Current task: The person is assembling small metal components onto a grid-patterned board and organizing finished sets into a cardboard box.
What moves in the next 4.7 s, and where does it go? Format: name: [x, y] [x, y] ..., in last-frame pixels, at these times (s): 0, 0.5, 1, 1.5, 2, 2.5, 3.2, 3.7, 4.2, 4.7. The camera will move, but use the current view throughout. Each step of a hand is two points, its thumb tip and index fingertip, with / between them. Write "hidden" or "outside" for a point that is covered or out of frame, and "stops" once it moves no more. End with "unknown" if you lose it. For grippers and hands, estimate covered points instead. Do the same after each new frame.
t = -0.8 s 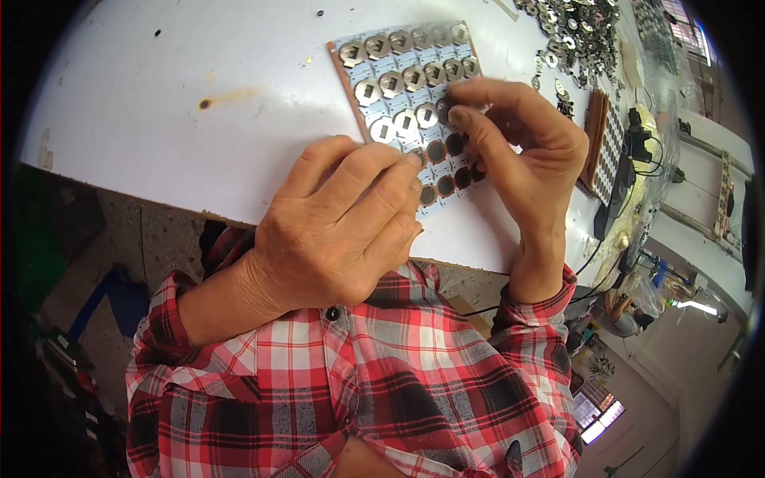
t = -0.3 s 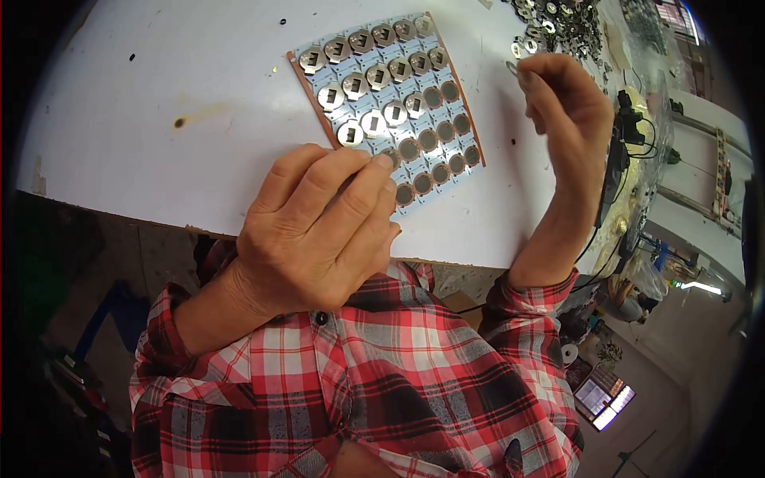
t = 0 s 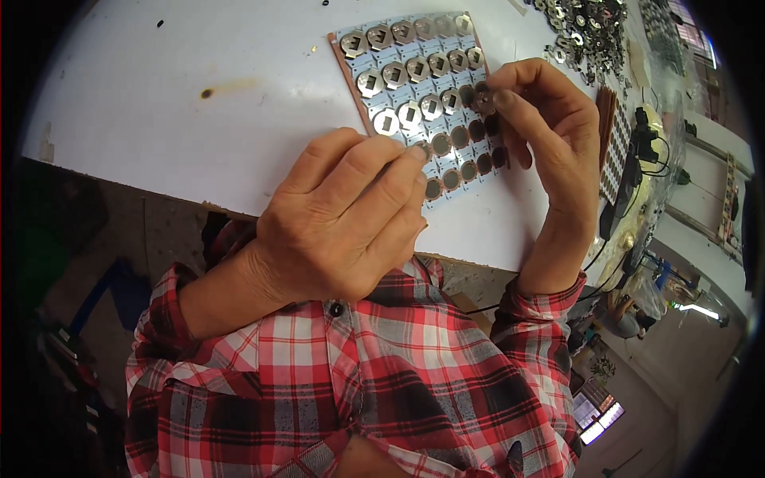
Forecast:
grid-patterned circuit board: [426, 108] [426, 108] [426, 108] [426, 108] [426, 108] [426, 108] [426, 108] [426, 108] [445, 77] [447, 76]
round metal battery clip: [484, 103] [470, 90] [468, 93] [485, 81] stops
round metal battery clip: hidden hidden hidden [543, 52] [525, 21] [524, 77] [518, 26] [445, 21] [473, 57] [485, 82]
left hand: [407, 212]/[413, 175] [406, 209]/[413, 172] [400, 214]/[414, 176] [371, 275]/[384, 251] [318, 160]/[312, 154] [343, 96]/[338, 93] [307, 206]/[308, 196] [302, 176]/[298, 176] [403, 143]/[468, 51] [382, 138]/[464, 56]
right hand: [501, 94]/[491, 83] [486, 92]/[479, 75] [478, 97]/[472, 69] [542, 63]/[546, 48] [530, 34]/[533, 24] [522, 78]/[531, 70] [527, 35]/[519, 7] [446, 18]/[439, 4] [482, 52]/[474, 40] [489, 83]/[489, 73]

